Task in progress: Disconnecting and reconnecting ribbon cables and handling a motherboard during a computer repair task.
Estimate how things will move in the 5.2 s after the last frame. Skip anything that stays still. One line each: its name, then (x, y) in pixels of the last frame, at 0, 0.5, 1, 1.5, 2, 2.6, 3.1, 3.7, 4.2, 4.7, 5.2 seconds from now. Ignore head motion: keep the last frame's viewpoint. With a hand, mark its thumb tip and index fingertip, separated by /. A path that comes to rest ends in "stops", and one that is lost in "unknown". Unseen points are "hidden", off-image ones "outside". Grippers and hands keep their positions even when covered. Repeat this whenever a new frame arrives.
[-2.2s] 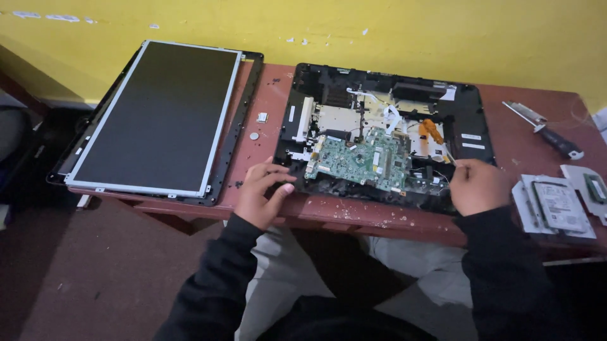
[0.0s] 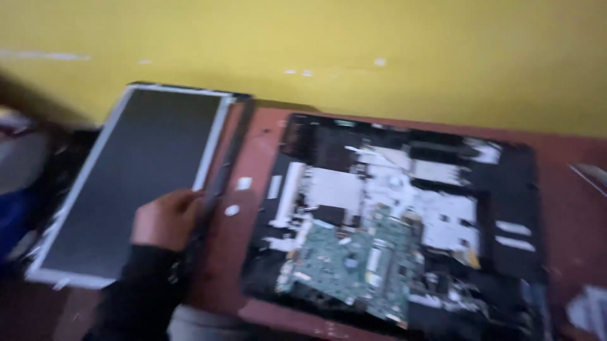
green motherboard: (356, 265) (356, 265) (356, 265) (356, 265) (356, 265) (361, 260) (364, 254) (367, 239) (367, 214) (364, 205) (360, 216)
left hand: (200, 203)/(197, 198) (208, 214)/(208, 206) (211, 220)/(213, 215) (212, 219)/(216, 226) (281, 276)/(265, 259) (342, 304)/(334, 218) (341, 300)/(341, 208) (347, 285)/(342, 196) (349, 257)/(346, 175) (352, 245)/(343, 174) (350, 257)/(333, 191)

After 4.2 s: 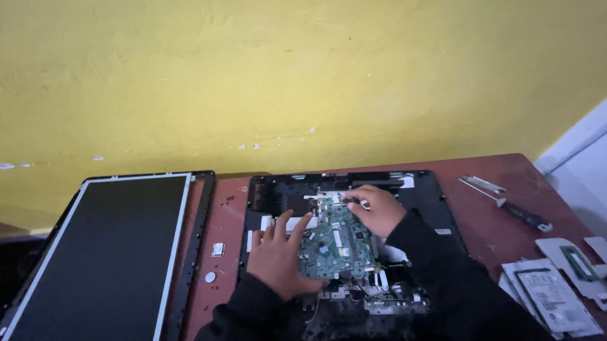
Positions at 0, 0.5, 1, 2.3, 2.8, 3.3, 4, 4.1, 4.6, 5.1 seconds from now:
green motherboard: (332, 244) (328, 239) (326, 249) (323, 258) (328, 257) stops
left hand: (325, 286)/(308, 214) (326, 275)/(305, 215) (326, 286)/(300, 232) (317, 298)/(296, 240) (318, 288)/(299, 241) (313, 229)/(305, 230) (309, 220)/(309, 217) (308, 218)/(308, 217) (308, 219)/(307, 218) (308, 221)/(308, 222)
right hand: (349, 205)/(344, 196) (343, 222)/(347, 196) (343, 227)/(342, 204) (340, 222)/(337, 207) (343, 222)/(342, 205) (342, 223)/(341, 207) (346, 223)/(345, 206) stops

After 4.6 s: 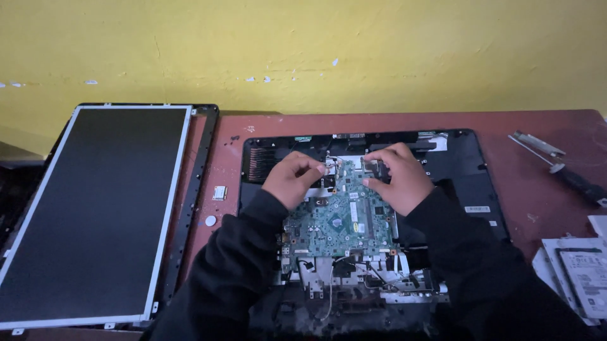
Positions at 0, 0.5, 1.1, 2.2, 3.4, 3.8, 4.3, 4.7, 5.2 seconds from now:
thin cable with white connector: (329, 166) (328, 167) (328, 167) (334, 167) (336, 177) (333, 181) (333, 182) stops
left hand: (322, 171)/(322, 171) (322, 174)/(322, 175) (321, 172)/(320, 172) (330, 185)/(327, 180) (334, 186)/(338, 182) (330, 184)/(333, 181) (331, 188)/(332, 189) stops
right hand: (366, 181)/(368, 160) (368, 181)/(367, 161) (369, 181)/(368, 161) (368, 180)/(368, 160) (357, 189)/(359, 164) stops

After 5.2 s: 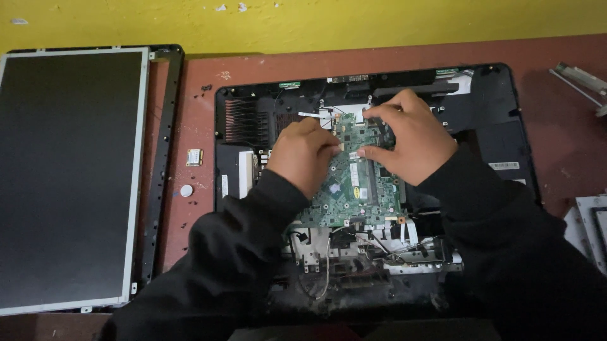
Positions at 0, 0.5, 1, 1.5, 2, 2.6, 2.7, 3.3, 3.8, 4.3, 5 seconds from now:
green motherboard: (341, 182) (342, 181) (342, 181) (349, 183) (355, 185) (353, 187) (352, 187) (360, 191) (360, 190) (358, 191) (350, 184)
thin cable with white connector: (339, 143) (339, 142) (339, 141) (331, 129) (335, 123) (335, 125) (334, 125) (334, 127) (334, 126) (332, 126) (327, 118)
left hand: (336, 146)/(337, 145) (337, 147)/(337, 146) (337, 147)/(336, 145) (320, 140)/(323, 141) (316, 131)/(321, 135) (319, 130)/(318, 132) (317, 129)/(318, 130) (311, 125)/(315, 133) (314, 124)/(315, 134) (314, 126)/(315, 133) (303, 112)/(307, 131)
right hand: (364, 151)/(367, 119) (363, 150)/(368, 120) (363, 148)/(367, 120) (371, 153)/(392, 99) (386, 153)/(396, 109) (383, 150)/(393, 109) (382, 150)/(393, 109) (409, 155)/(409, 117) (411, 153)/(405, 117) (405, 153)/(401, 111) (395, 145)/(391, 105)

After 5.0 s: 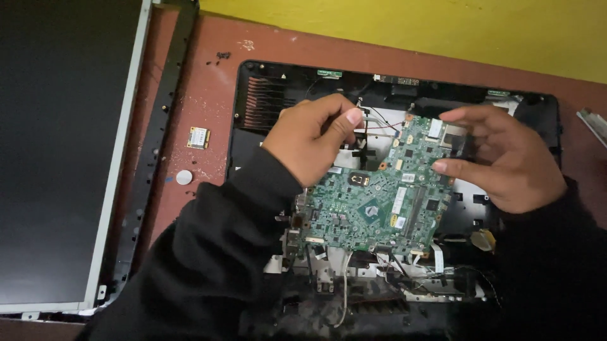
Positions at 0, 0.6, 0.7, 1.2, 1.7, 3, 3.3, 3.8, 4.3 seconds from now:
green motherboard: (379, 201) (382, 202) (379, 202) (378, 204) (377, 205) (427, 227) (467, 237) (483, 240) (419, 218)
thin cable with white connector: (377, 124) (377, 124) (377, 124) (377, 124) (377, 124) (381, 142) (384, 145) (386, 146) (381, 142)
left hand: (358, 112)/(351, 135) (348, 146)/(372, 145) (344, 148)/(363, 150) (343, 145)/(363, 140) (360, 150)/(357, 149) (364, 142)/(360, 149) (366, 143)/(364, 147) (369, 144)/(365, 150) (361, 133)/(356, 142)
right hand: (441, 167)/(444, 122) (441, 165)/(445, 125) (437, 166)/(442, 126) (434, 166)/(438, 129) (433, 167)/(436, 126) (467, 151)/(447, 98) (472, 160)/(433, 101) (474, 149)/(427, 102) (472, 147)/(446, 100)

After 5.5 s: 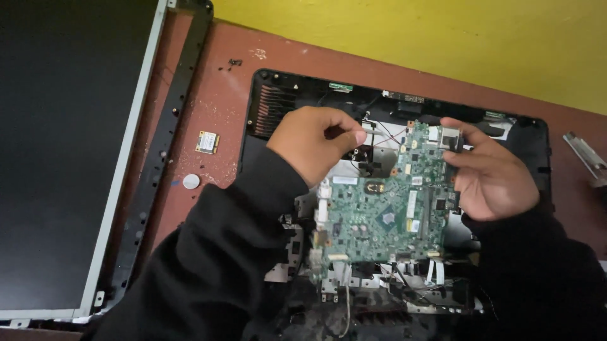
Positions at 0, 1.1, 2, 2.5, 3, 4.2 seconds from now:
green motherboard: (391, 208) (377, 198) (373, 197) stops
thin cable with white connector: (377, 135) (378, 133) (376, 131) (376, 132) (379, 134) (367, 128)
left hand: (362, 133)/(360, 142) (369, 139)/(368, 136) (370, 134)/(371, 133) (369, 136)/(368, 136) (372, 136)/(372, 137) (354, 128)/(355, 127)
right hand: (451, 159)/(442, 123) (426, 154)/(437, 116) (419, 154)/(431, 118) (418, 155)/(427, 119) (415, 155)/(426, 119) (428, 153)/(431, 118)

